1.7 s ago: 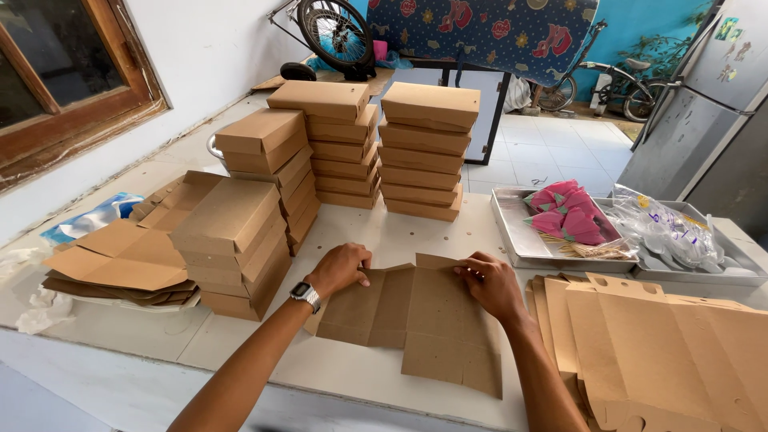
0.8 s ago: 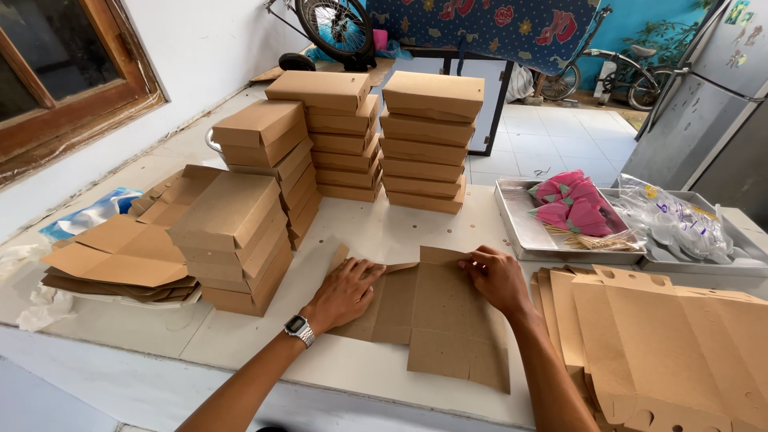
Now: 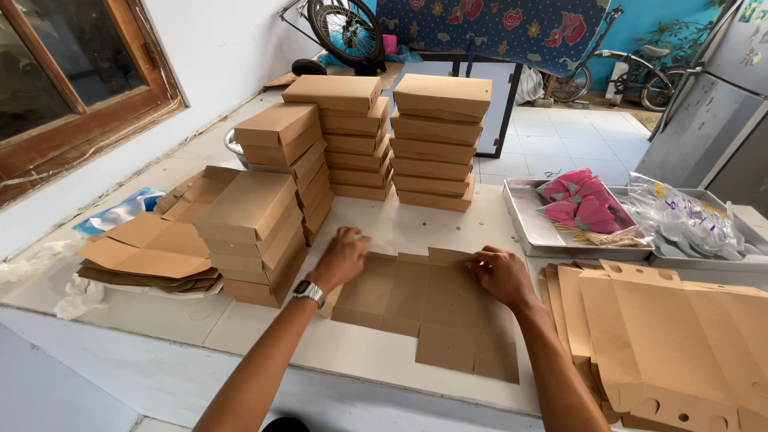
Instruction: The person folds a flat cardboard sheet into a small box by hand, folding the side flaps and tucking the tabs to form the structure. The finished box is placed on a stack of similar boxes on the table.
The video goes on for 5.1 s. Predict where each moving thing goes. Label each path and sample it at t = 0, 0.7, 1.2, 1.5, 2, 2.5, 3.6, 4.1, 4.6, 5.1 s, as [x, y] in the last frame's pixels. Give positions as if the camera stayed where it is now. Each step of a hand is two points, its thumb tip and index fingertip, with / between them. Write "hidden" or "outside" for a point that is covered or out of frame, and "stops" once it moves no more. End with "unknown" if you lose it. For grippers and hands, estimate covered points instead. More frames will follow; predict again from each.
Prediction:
left hand: [368, 255]/[371, 248] [353, 259]/[350, 262] [343, 266]/[354, 259] [341, 268]/[358, 251] [329, 319]/[341, 301] [336, 291]/[333, 296] [333, 322]/[327, 277] [352, 323]/[334, 294] [349, 299]/[345, 303] [360, 293]/[359, 294]

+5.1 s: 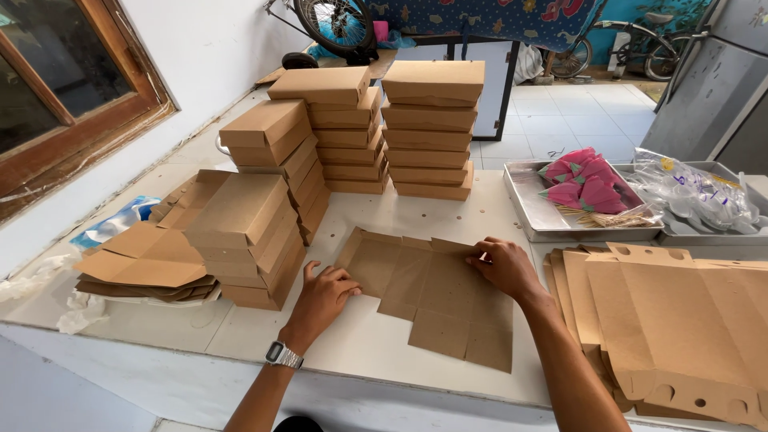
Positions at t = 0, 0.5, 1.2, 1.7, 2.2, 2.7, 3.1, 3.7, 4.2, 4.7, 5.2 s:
brown cardboard box blank: [427, 292] [426, 289] [425, 289] [425, 290] [425, 284] [422, 291] [421, 292] [419, 309] [417, 299] [415, 296] [408, 299]
left hand: [359, 291]/[358, 291] [370, 285]/[368, 277] [377, 317]/[379, 285] [372, 311]/[378, 300] [382, 319]/[390, 295] [393, 306]/[393, 306] [398, 311]/[404, 308] [402, 327]/[402, 323] [411, 340]/[403, 316] [406, 337]/[401, 322] [427, 397]/[421, 344]
right hand: [472, 262]/[472, 257] [471, 262]/[472, 257] [470, 259]/[475, 260] [470, 262]/[472, 258] [477, 243]/[479, 244] [471, 256]/[469, 249] [467, 258]/[469, 256] [466, 320]/[469, 293] [487, 327]/[492, 307] [464, 342]/[470, 316] [459, 346]/[466, 335]

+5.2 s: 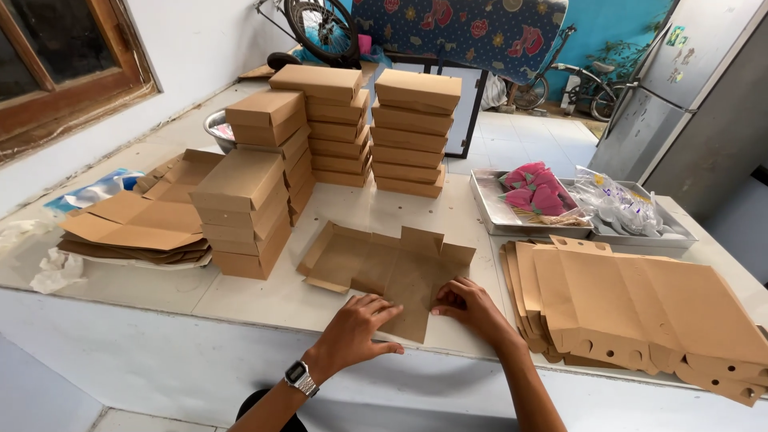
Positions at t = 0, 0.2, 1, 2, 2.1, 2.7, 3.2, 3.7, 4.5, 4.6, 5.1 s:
brown cardboard box blank: [390, 271] [390, 279] [394, 268] [404, 266] [393, 267] [401, 275] [397, 281] [392, 267] [389, 238] [390, 237] [399, 240]
left hand: [403, 352]/[399, 310] [404, 347]/[402, 324] [406, 321]/[419, 302] [419, 348]/[408, 330] [437, 350]/[421, 318] [394, 338]/[397, 327] [392, 354]/[390, 350] [377, 291]/[347, 256] [365, 249]/[362, 239] stops
right hand: [431, 311]/[438, 304] [434, 313]/[441, 308] [441, 302]/[442, 283] [462, 289]/[495, 257] [456, 292]/[476, 262] [453, 306]/[461, 282] [454, 306]/[455, 290] [429, 311]/[445, 263] [412, 242]/[415, 229] [419, 233]/[419, 225] [433, 226]/[426, 230]

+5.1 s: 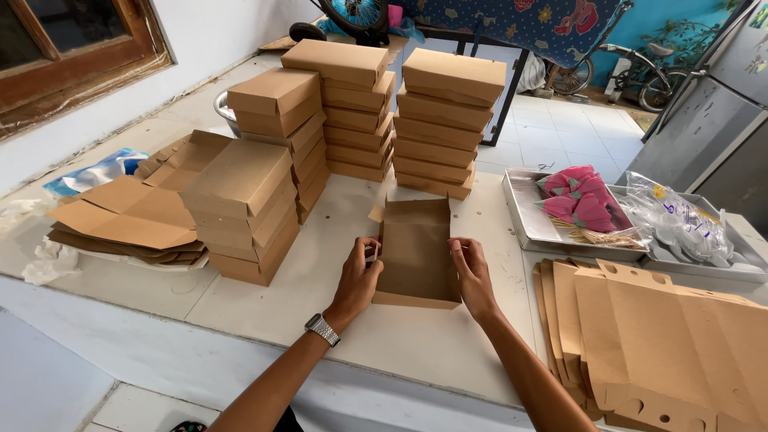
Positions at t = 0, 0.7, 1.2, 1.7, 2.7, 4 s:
brown cardboard box blank: [415, 254] [413, 245] [417, 245] [446, 226] [440, 221] [441, 236]
left hand: [379, 266]/[378, 248] [383, 259]/[376, 235] [386, 250]/[382, 236] [432, 246]/[416, 213] [419, 241]/[385, 188] [437, 247]/[411, 209]
right hand: [457, 242]/[448, 243] [467, 240]/[451, 242] [432, 294]/[443, 240] [466, 246]/[498, 215] [456, 253]/[497, 226] [450, 249]/[482, 224]

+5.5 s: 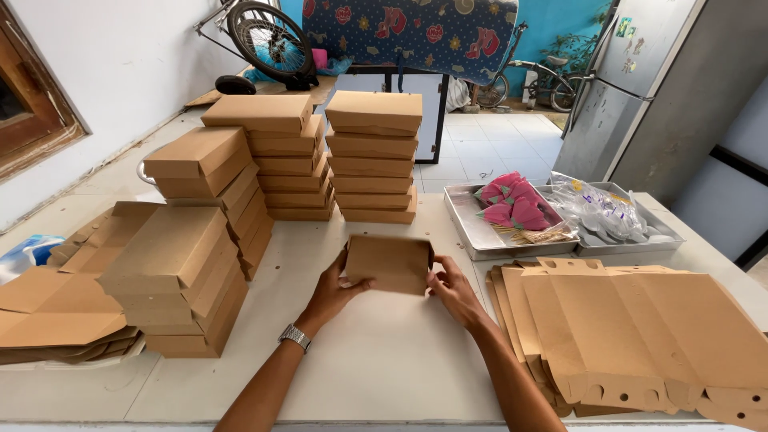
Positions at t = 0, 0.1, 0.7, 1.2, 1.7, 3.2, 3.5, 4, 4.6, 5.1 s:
brown cardboard box blank: [388, 264] [387, 261] [366, 252] [351, 250] [353, 254] [360, 268] [377, 290] stops
left hand: [378, 288]/[359, 248] [373, 274]/[361, 251] [345, 248]/[341, 243] [322, 238]/[354, 241] [334, 235]/[346, 247] [353, 245]/[345, 244] [374, 274]/[368, 260] [383, 285]/[373, 272] stops
right hand: [420, 276]/[425, 262] [406, 289]/[418, 264] [399, 283]/[409, 252] [377, 301]/[372, 275] [394, 284]/[394, 271] [402, 278]/[395, 275] [419, 270]/[424, 249] [415, 275]/[417, 260] [436, 271]/[427, 264] [438, 269]/[425, 259]

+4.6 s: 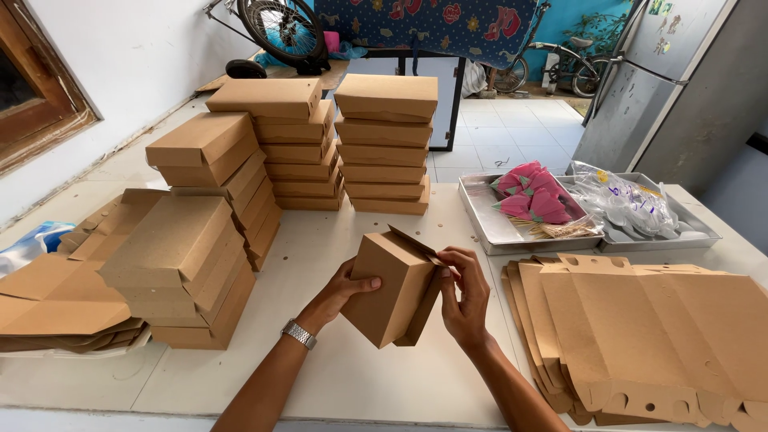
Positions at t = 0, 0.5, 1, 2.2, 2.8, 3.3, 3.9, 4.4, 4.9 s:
brown cardboard box blank: [392, 287] [391, 286] [391, 285] [381, 273] [381, 268] [395, 250] [391, 265] [401, 243] [404, 246]
left hand: [395, 286]/[387, 270] [394, 285]/[387, 267] [392, 273]/[374, 256] [376, 242]/[367, 250] [364, 238]/[366, 245] [380, 264]/[375, 230] [365, 254]/[355, 248] [377, 234]/[367, 239] [372, 237]/[369, 258]
right hand: [451, 267]/[441, 260] [453, 265]/[439, 254] [455, 263]/[441, 258] [417, 283]/[421, 238] [394, 291]/[416, 240] [419, 269]/[410, 244] [415, 277]/[399, 253] [429, 236]/[438, 239] [436, 238]/[438, 261]

